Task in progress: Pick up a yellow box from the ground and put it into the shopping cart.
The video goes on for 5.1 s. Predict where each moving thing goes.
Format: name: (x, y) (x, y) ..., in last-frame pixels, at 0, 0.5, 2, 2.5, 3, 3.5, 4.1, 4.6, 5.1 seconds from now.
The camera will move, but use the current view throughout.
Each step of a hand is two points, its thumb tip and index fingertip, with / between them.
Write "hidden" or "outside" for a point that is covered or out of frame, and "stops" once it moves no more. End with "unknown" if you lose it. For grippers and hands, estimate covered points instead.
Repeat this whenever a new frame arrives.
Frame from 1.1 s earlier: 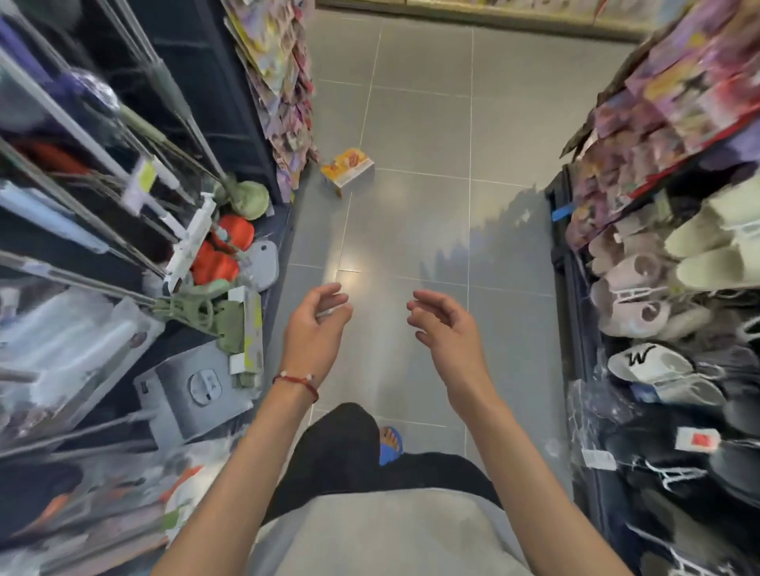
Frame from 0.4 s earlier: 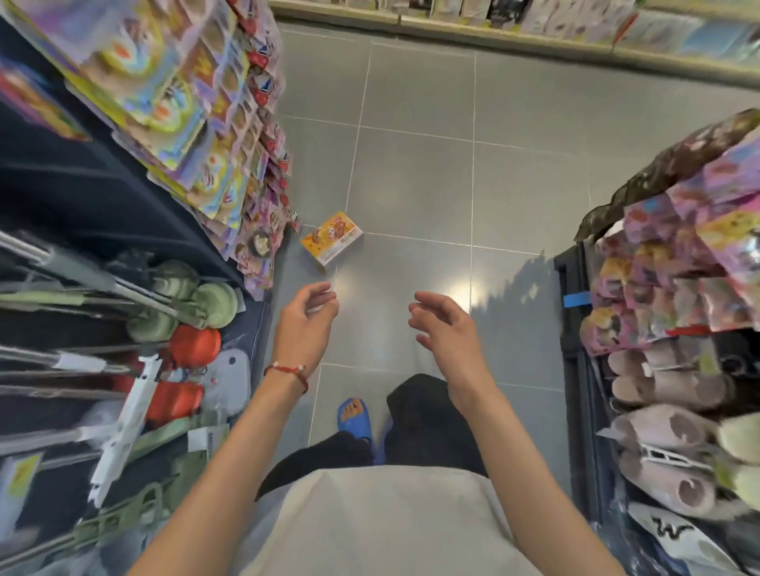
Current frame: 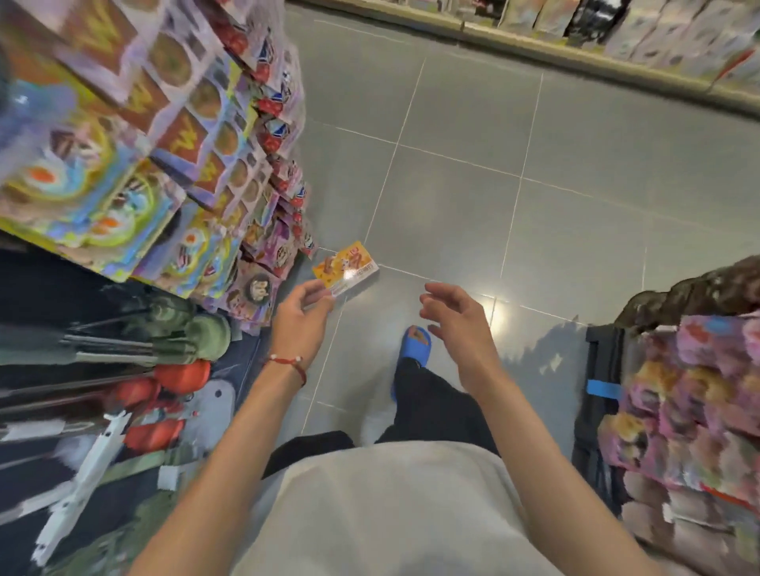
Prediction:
yellow and white snack box: (347, 268) (347, 268) (347, 268) (349, 274) (364, 272) (384, 254) (380, 245) (398, 422) outside
left hand: (328, 298)/(327, 282) (331, 226)/(328, 215) (330, 270)/(321, 285) (334, 268)/(328, 282) (339, 267)/(338, 287) (347, 257)/(345, 281) (335, 284)/(350, 310) (386, 518)/(378, 507) outside
right hand: (429, 303)/(424, 289) (421, 196)/(415, 193) (369, 254)/(374, 255) (357, 260)/(362, 260) (366, 251)/(377, 252) (376, 220)/(394, 221) (360, 197)/(373, 193) (357, 371)/(359, 349) outside

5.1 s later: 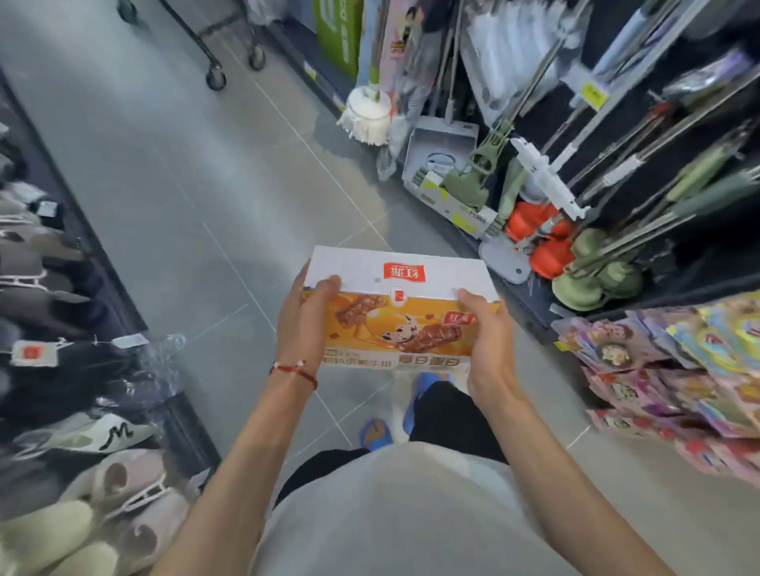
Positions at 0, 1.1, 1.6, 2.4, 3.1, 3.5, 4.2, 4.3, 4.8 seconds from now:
yellow and white snack box: (398, 309) outside outside outside outside outside outside outside outside
left hand: (334, 280)/(336, 268) outside outside outside outside outside outside outside outside
right hand: (453, 294)/(461, 290) outside outside outside outside outside outside outside outside

